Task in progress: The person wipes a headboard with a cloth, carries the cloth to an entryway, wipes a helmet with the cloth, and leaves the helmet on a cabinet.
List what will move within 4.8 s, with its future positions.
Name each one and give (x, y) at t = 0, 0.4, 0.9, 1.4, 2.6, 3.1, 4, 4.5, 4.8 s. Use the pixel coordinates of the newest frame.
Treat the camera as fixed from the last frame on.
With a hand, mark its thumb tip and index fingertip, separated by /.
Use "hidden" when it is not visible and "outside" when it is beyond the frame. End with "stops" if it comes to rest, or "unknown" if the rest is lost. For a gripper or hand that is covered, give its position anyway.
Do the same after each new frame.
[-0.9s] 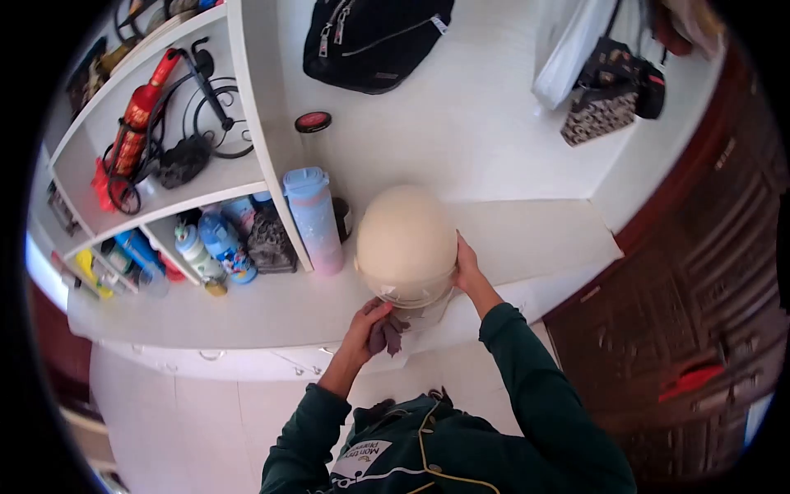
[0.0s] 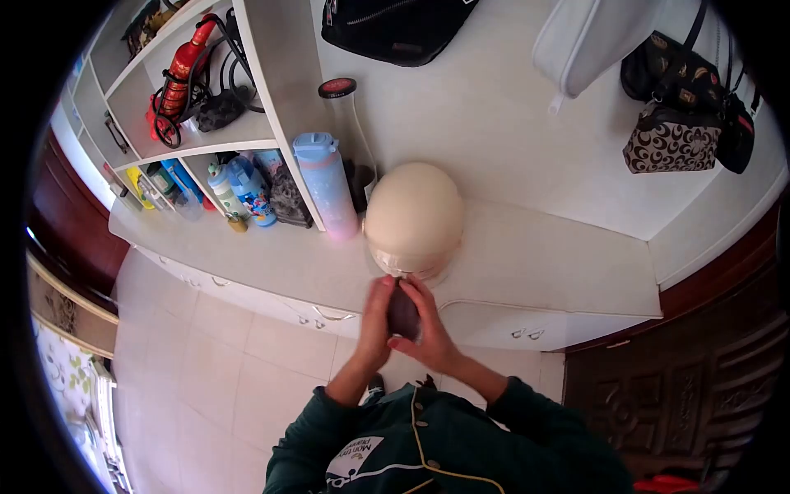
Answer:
dark brown cloth: (402, 312) (414, 187) (409, 193) (443, 232) (354, 369) (242, 371) (136, 307) (102, 300) (88, 284)
left hand: (382, 279)/(396, 278) (418, 240)/(387, 210) (418, 245)/(387, 211) unknown
right hand: (400, 324)/(409, 284) (416, 192)/(417, 177) (417, 193)/(416, 188) (456, 230)/(456, 220) (347, 369)/(351, 357) (236, 374)/(242, 365) (132, 306)/(135, 305) (100, 302)/(102, 298) (90, 278)/(85, 275)

